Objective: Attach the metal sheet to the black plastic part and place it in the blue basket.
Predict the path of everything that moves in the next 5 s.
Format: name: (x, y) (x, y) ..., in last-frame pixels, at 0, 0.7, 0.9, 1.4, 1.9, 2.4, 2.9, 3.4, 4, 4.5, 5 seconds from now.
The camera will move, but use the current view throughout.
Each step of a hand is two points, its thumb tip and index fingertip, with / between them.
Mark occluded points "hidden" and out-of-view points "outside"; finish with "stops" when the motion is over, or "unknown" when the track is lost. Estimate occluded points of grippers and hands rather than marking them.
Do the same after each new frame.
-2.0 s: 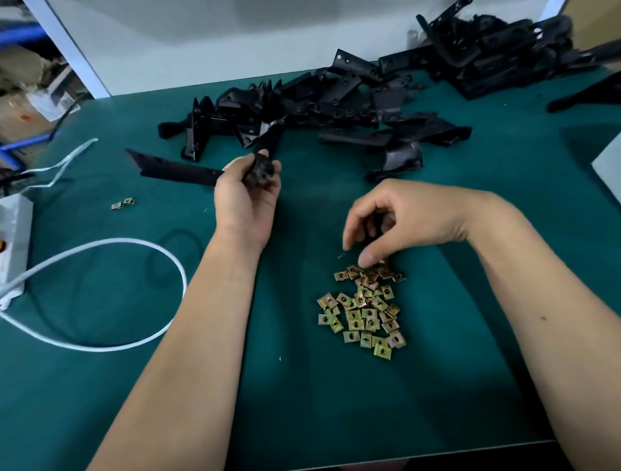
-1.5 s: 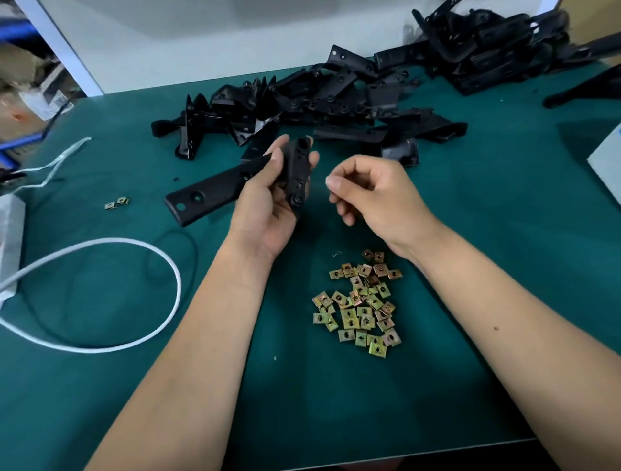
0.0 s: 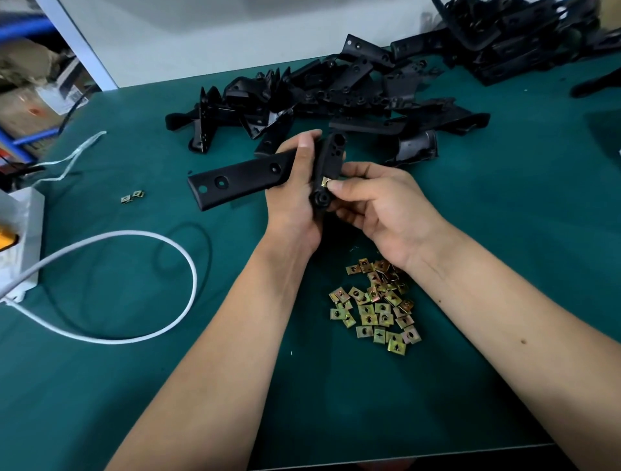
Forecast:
black plastic bracket: (277, 171) (242, 174) (242, 175) (280, 172) (286, 174) (294, 175) (291, 175) (293, 177) (298, 179) (269, 179) (275, 177)
brass-colored metal clip: (326, 182) (291, 174) (291, 174) (329, 190) (335, 190) (346, 190) (343, 186) (345, 188) (351, 186) (322, 186) (329, 191)
brass-colored metal clip: (353, 269) (349, 267) (333, 218) (348, 165) (353, 161) (361, 159) (357, 154) (359, 157) (364, 150) (358, 163) (347, 158)
left hand: (310, 143)/(322, 143) (279, 142)/(279, 133) (281, 142)/(281, 132) (326, 152)/(329, 137) (331, 153)/(337, 138) (339, 155)/(344, 139) (336, 154)/(341, 138) (337, 155)/(340, 141) (344, 152)/(348, 139) (311, 155)/(308, 139) (320, 156)/(324, 139)
right hand: (329, 188)/(331, 173) (345, 273)/(350, 262) (331, 225)/(333, 216) (352, 170)/(355, 162) (355, 166)/(359, 162) (360, 164)/(365, 161) (360, 158)/(364, 158) (361, 162)/(378, 155) (366, 155)/(387, 149) (366, 164)/(356, 153) (353, 164)/(351, 158)

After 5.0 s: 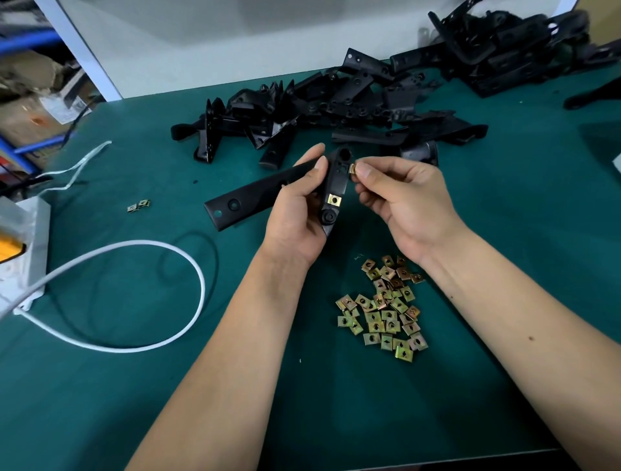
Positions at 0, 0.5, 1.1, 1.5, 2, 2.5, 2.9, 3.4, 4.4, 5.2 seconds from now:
black plastic bracket: (281, 186) (285, 185) (286, 184) (284, 183) (291, 183) (286, 185) (271, 191) (287, 184) outside hidden
brass-colored metal clip: (334, 200) (336, 202) (337, 203) (335, 203) (343, 204) (340, 202) (319, 188) (340, 190) hidden hidden
brass-colored metal clip: (352, 169) (352, 171) (352, 174) (351, 174) (352, 172) (346, 171) (317, 155) (340, 160) hidden hidden
left hand: (326, 166)/(329, 150) (330, 167)/(332, 149) (330, 168)/(333, 151) (329, 168)/(334, 153) (339, 170)/(338, 154) (334, 169)/(329, 152) (305, 157)/(306, 145) (325, 161)/(314, 148) outside outside
right hand: (358, 175)/(356, 168) (356, 176)/(355, 172) (357, 179)/(355, 173) (354, 177)/(348, 180) (353, 173)/(354, 186) (364, 170)/(350, 182) (345, 171)/(332, 191) (328, 195)/(339, 208) outside outside

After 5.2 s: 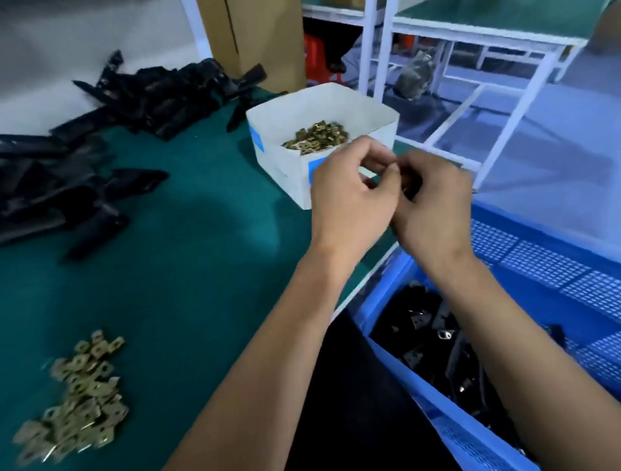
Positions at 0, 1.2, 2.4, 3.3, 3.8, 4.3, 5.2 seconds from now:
brass-colored metal clip: hidden hidden outside outside outside (1, 315) outside
left hand: (386, 173)/(395, 169) outside outside outside outside outside outside
right hand: (393, 175)/(389, 182) outside (8, 323)/outside outside outside (4, 313)/outside (1, 288)/outside

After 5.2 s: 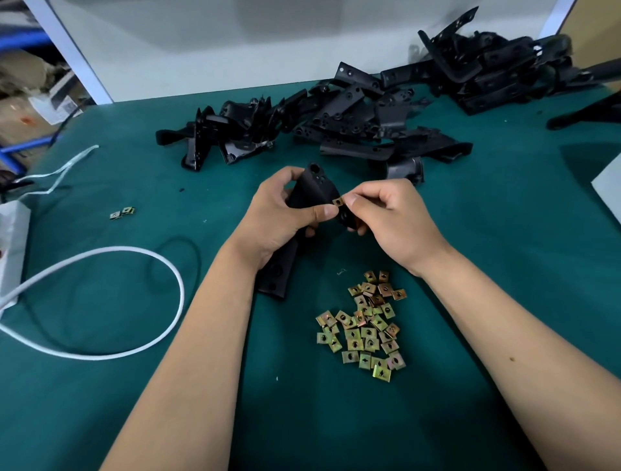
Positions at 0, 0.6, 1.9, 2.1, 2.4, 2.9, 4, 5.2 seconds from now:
brass-colored metal clip: (338, 202) (339, 199) (330, 198) (333, 205) (336, 210) (344, 225) stops
brass-colored metal clip: (370, 277) (370, 277) (350, 204) (345, 201) (347, 199) (349, 196) (344, 196) (344, 193)
left hand: (334, 210)/(318, 187) (340, 205)/(321, 176) (313, 184)/(309, 189) (317, 191)/(312, 192) (319, 194)/(316, 192) (328, 202)/(328, 191) (331, 205)/(333, 193) (332, 202)/(336, 188)
right hand: (351, 195)/(339, 210) (344, 198)/(344, 210) (354, 209)/(346, 209) (348, 204)/(339, 206) (353, 201)/(345, 202) (353, 199)/(347, 192) (349, 200)/(347, 195) (347, 196)/(342, 191)

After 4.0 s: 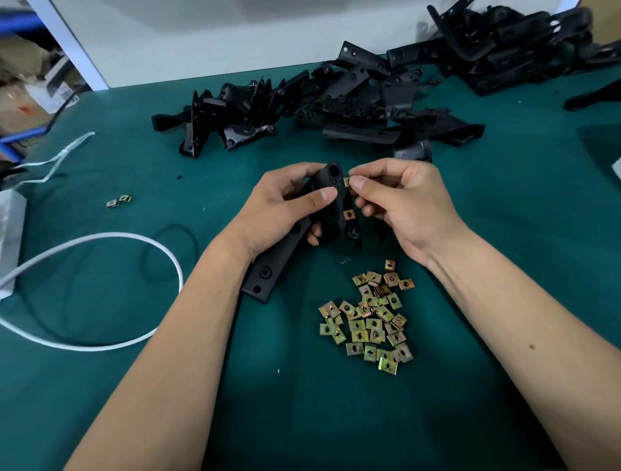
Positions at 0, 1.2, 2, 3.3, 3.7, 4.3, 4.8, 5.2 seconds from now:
black plastic bracket: (296, 230) (300, 228) (300, 233) (301, 220) (294, 225) (301, 227) (359, 223) outside
brass-colored metal clip: (349, 215) (352, 211) (354, 220) hidden (331, 192) (341, 195) hidden hidden
brass-colored metal clip: (347, 182) (347, 178) (347, 187) (339, 169) hidden hidden hidden hidden
left hand: (334, 190)/(336, 179) (334, 187)/(339, 173) (337, 196)/(343, 178) (332, 180)/(335, 167) (308, 172)/(305, 156) (321, 174)/(319, 158) (398, 165)/(396, 143) outside
right hand: (353, 185)/(350, 179) (350, 181)/(346, 175) (351, 188)/(348, 195) (354, 174)/(335, 176) (326, 206)/(325, 202) (325, 204)/(339, 207) (389, 192)/(399, 175) outside

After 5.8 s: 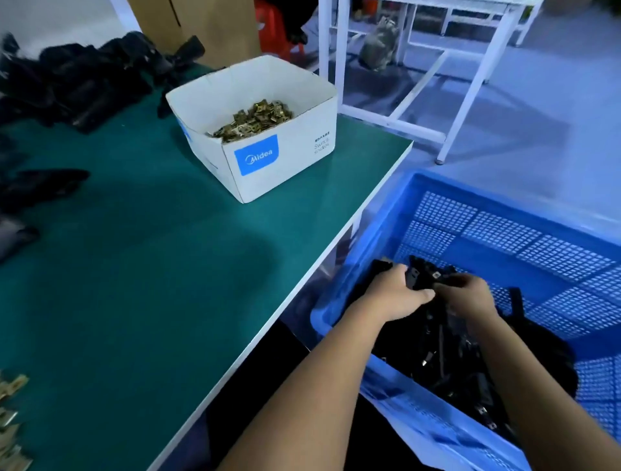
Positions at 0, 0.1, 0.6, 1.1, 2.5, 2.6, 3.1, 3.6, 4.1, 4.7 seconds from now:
left hand: (432, 294)/(403, 270) (421, 303)/(394, 279) (406, 206)/(423, 193) (66, 199)/(70, 176) outside outside outside outside outside outside
right hand: (432, 286)/(441, 286) (435, 296)/(447, 296) (424, 223)/(420, 215) (126, 233)/(120, 239) outside outside outside outside outside outside

